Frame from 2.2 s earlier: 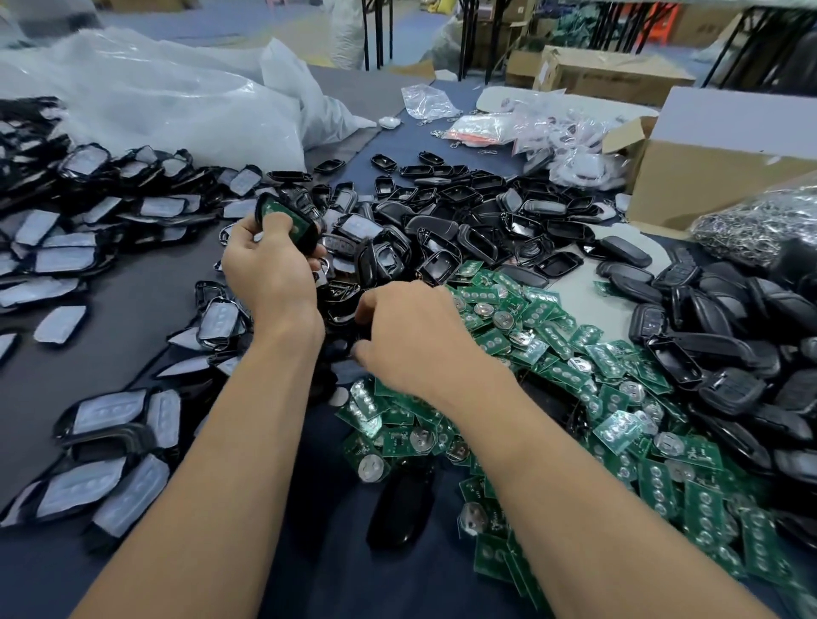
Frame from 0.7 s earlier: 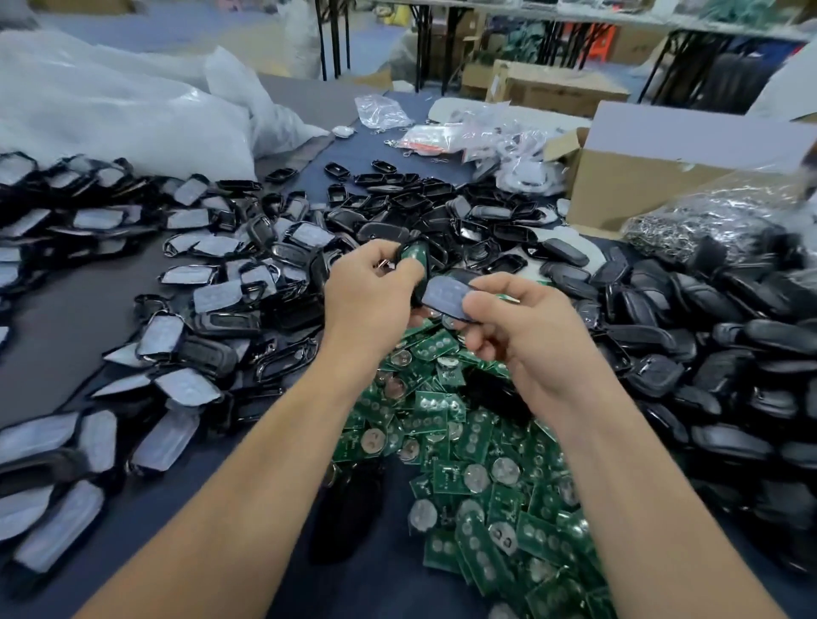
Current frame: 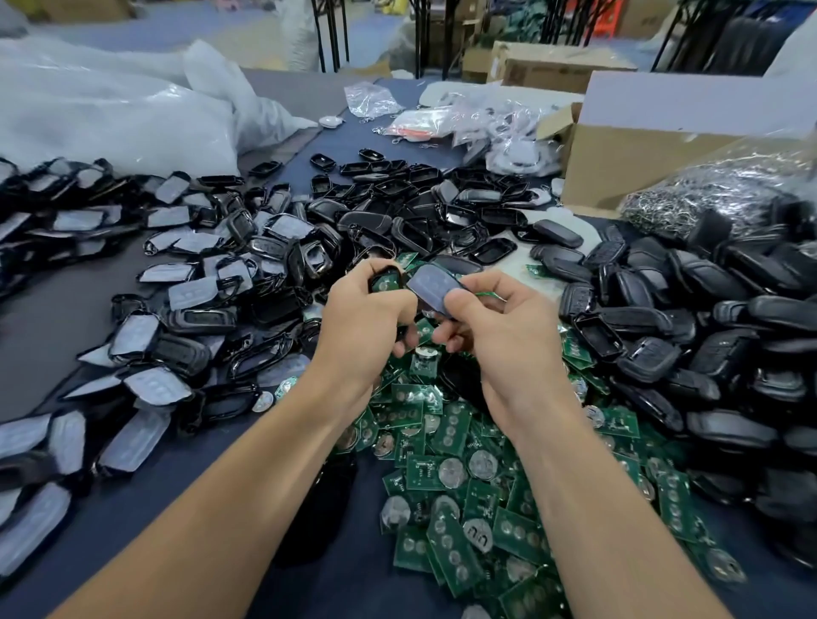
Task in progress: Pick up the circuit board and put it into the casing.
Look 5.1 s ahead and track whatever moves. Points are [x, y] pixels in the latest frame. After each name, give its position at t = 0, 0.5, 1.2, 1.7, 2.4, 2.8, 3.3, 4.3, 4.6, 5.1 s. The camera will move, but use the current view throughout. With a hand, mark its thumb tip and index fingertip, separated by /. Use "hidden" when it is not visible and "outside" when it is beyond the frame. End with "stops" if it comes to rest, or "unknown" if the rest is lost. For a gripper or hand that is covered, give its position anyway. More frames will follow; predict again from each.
black key fob casing with green circuit board: [387, 286] [375, 271] [396, 288] [418, 290] [436, 290] [441, 289] [453, 301] [446, 288] [434, 297] [545, 239]
black key fob cover with grey button pad: [438, 287] [435, 301] [445, 290] [435, 292] [444, 290] [448, 289] [455, 301] [447, 288] [436, 297] [545, 239]
left hand: [406, 320]/[412, 279] [411, 285]/[402, 272] [389, 274]/[414, 271] [418, 279]/[418, 250] [431, 297]/[441, 253] [442, 296]/[439, 252] [422, 283]/[437, 278] [449, 263]/[468, 262] [421, 255]/[452, 279] [376, 236]/[423, 260]
right hand: [447, 299]/[452, 291] [449, 291]/[433, 302] [451, 301]/[433, 287] [432, 314]/[433, 282] [434, 318]/[436, 287] [432, 321]/[446, 275] [447, 324]/[442, 269] [452, 290]/[456, 277] [434, 305]/[439, 290] [549, 245]/[519, 249]

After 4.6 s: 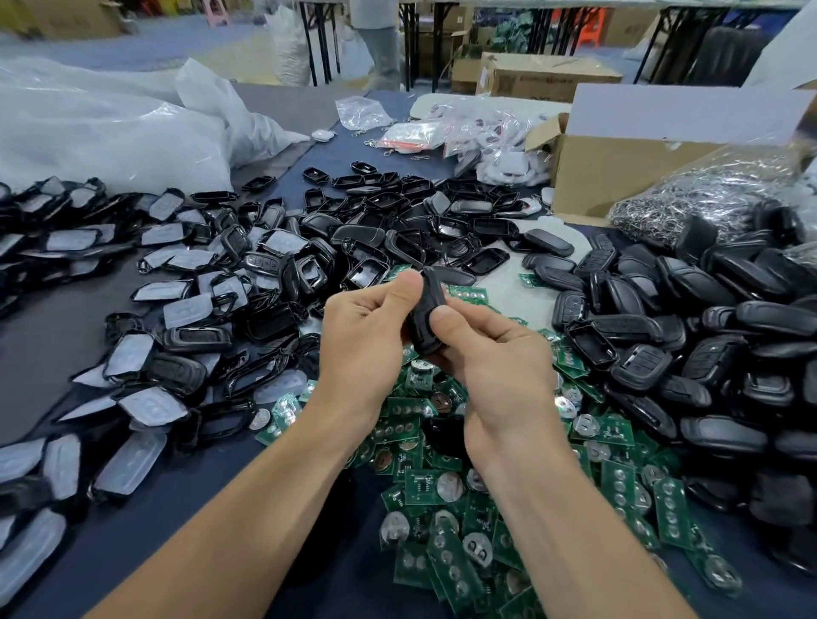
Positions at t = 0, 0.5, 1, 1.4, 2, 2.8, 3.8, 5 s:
black key fob casing with green circuit board: [428, 310] [534, 252] hidden hidden hidden hidden hidden hidden
black key fob cover with grey button pad: [429, 310] [534, 252] hidden hidden hidden hidden hidden hidden
black key fob casing: hidden hidden hidden hidden [420, 303] [406, 294] [426, 285] [426, 303]
green circuit board: hidden hidden hidden hidden hidden [491, 294] [476, 284] [430, 313]
left hand: [413, 269]/[445, 292] [369, 251]/[416, 273] [319, 252]/[357, 268] [323, 257]/[355, 274] [412, 279]/[436, 294] [400, 289]/[396, 281] [395, 301]/[407, 276] [434, 325]/[435, 293]
right hand: [428, 317]/[432, 303] [538, 258]/[510, 261] [460, 270]/[436, 249] [456, 282]/[452, 261] [443, 317]/[419, 297] [506, 300]/[488, 288] [473, 295]/[481, 259] [443, 302]/[446, 292]

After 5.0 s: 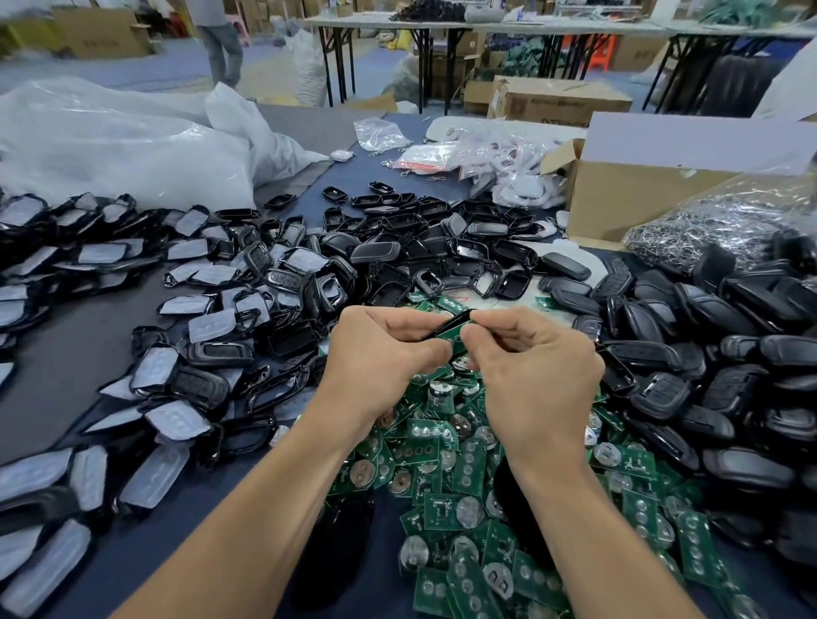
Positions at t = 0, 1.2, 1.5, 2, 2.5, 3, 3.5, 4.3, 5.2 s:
black key fob casing: [447, 325] [282, 255] [178, 252] [160, 253] [278, 255] [420, 322] [407, 328] [409, 325] [401, 330]
green circuit board: [451, 336] [280, 248] [173, 245] [156, 247] [276, 247] [420, 313] [415, 319] [407, 328] [400, 331]
black key fob cover with grey button pad: hidden hidden hidden hidden [375, 298] [457, 337] [464, 331] [470, 320] [466, 327]
left hand: [454, 348]/[457, 316] [294, 264]/[278, 254] [190, 252]/[189, 257] [175, 252]/[178, 259] [288, 260]/[277, 259] [423, 334]/[427, 313] [424, 338]/[430, 343] [449, 321]/[437, 332] [435, 361]/[460, 328]
right hand: [464, 325]/[468, 316] [390, 328]/[369, 322] [300, 294]/[280, 296] [250, 309]/[245, 295] [368, 301]/[375, 291] [453, 335]/[467, 331] [457, 333]/[471, 325] [463, 328]/[464, 324] [452, 350]/[463, 302]

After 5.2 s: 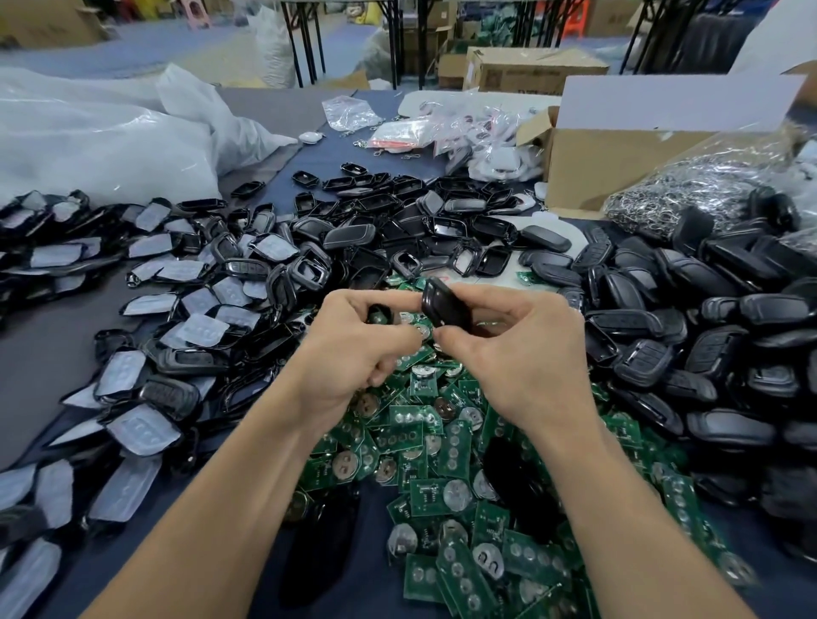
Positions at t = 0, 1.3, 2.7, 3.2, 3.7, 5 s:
black key fob casing: [379, 315] [410, 314] [433, 325] [429, 328] [427, 301] hidden
black key fob cover with grey button pad: [446, 308] [424, 314] [437, 325] [431, 328] [428, 301] hidden
left hand: [417, 345]/[440, 310] [415, 302]/[411, 286] [413, 292]/[427, 281] [417, 294]/[434, 293] [428, 273]/[456, 292] [298, 262]/[327, 262]
right hand: [433, 332]/[442, 282] [415, 335]/[408, 306] [425, 338]/[410, 285] [431, 322]/[424, 309] [428, 313]/[425, 313] [445, 275]/[416, 247]

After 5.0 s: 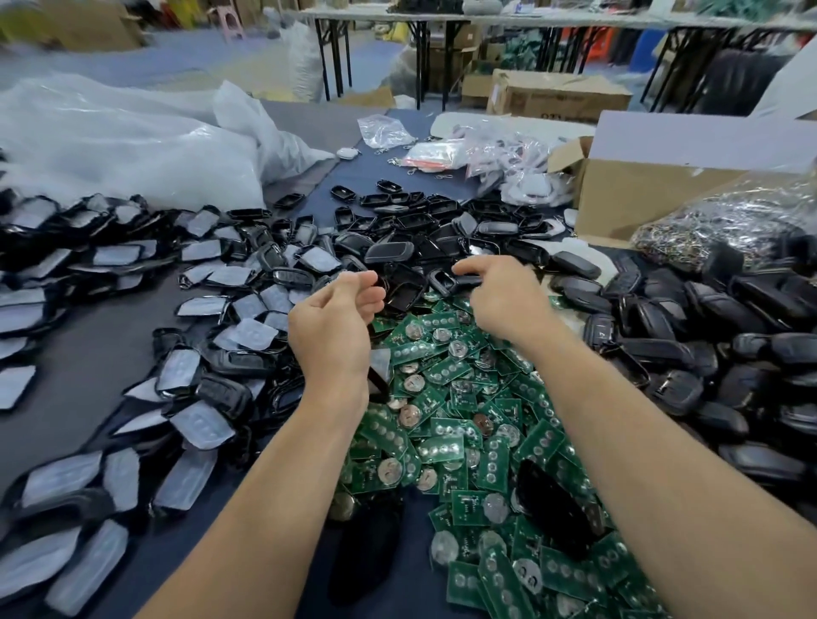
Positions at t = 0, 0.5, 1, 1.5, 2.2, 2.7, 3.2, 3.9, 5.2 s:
black key fob casing: [454, 281] [483, 290] [464, 315] [406, 285] [439, 304] [441, 306] [457, 309] [465, 315] [464, 319]
green circuit board: hidden hidden hidden hidden [509, 310] [488, 325] [467, 322] stops
left hand: [348, 276]/[375, 278] [396, 281]/[414, 276] [460, 317]/[468, 288] [393, 276]/[416, 265] [426, 306]/[444, 268] [436, 342]/[440, 294] [446, 346]/[453, 293] [457, 346]/[464, 294] [456, 332]/[457, 307]
right hand: [480, 295]/[452, 266] [504, 284]/[484, 276] [473, 314]/[456, 322] [444, 371]/[423, 353] [503, 313]/[484, 278] [475, 327]/[468, 305] [485, 330]/[488, 323] [486, 325]/[488, 326] [482, 316]/[501, 329]

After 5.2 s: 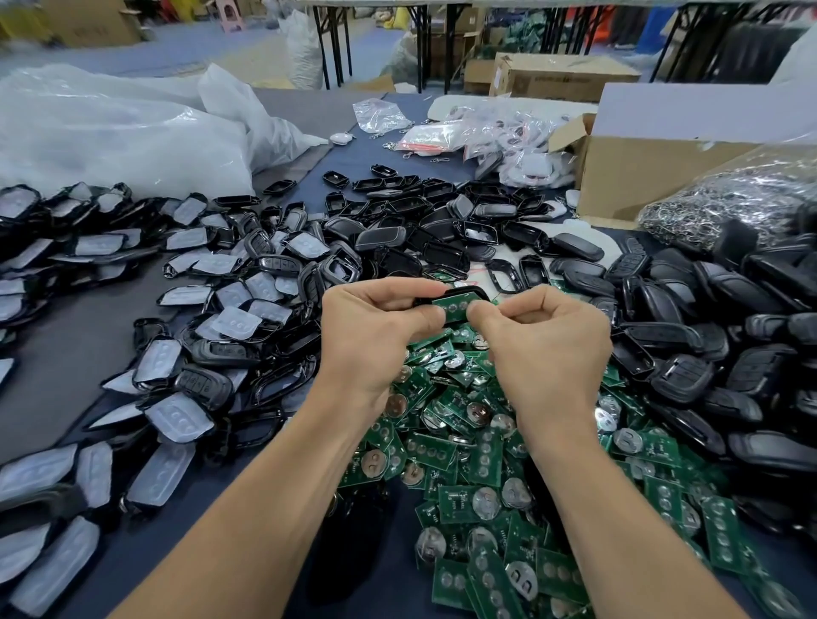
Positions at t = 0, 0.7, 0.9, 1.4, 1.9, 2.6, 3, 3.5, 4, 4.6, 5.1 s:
black key fob casing: [453, 303] [452, 307] [451, 313] [161, 218] [235, 240] [388, 288] [412, 306] [399, 300] [414, 314] [448, 319] [474, 324]
green circuit board: [456, 308] [457, 311] [454, 317] [158, 212] [234, 233] [388, 286] [412, 308] [399, 302] [416, 317] [447, 317] hidden
black key fob cover with grey button pad: hidden hidden hidden hidden [326, 286] [482, 327] [489, 323] [471, 335] [489, 333] [491, 315] [483, 324]
left hand: [445, 316]/[445, 289] [449, 310]/[458, 290] [447, 318]/[466, 299] [184, 239]/[183, 235] [247, 254]/[249, 254] [407, 317]/[414, 298] [432, 342]/[435, 336] [441, 319]/[438, 319] [422, 297]/[457, 298] [442, 323]/[466, 294] [469, 327]/[477, 290]
right hand: [473, 300]/[492, 312] [472, 316]/[458, 304] [471, 318]/[457, 306] [300, 293]/[285, 305] [335, 290]/[331, 276] [476, 333]/[484, 314] [486, 330]/[502, 318] [474, 319]/[485, 336] [491, 341]/[471, 303] [468, 347]/[486, 290] [462, 352]/[472, 293]

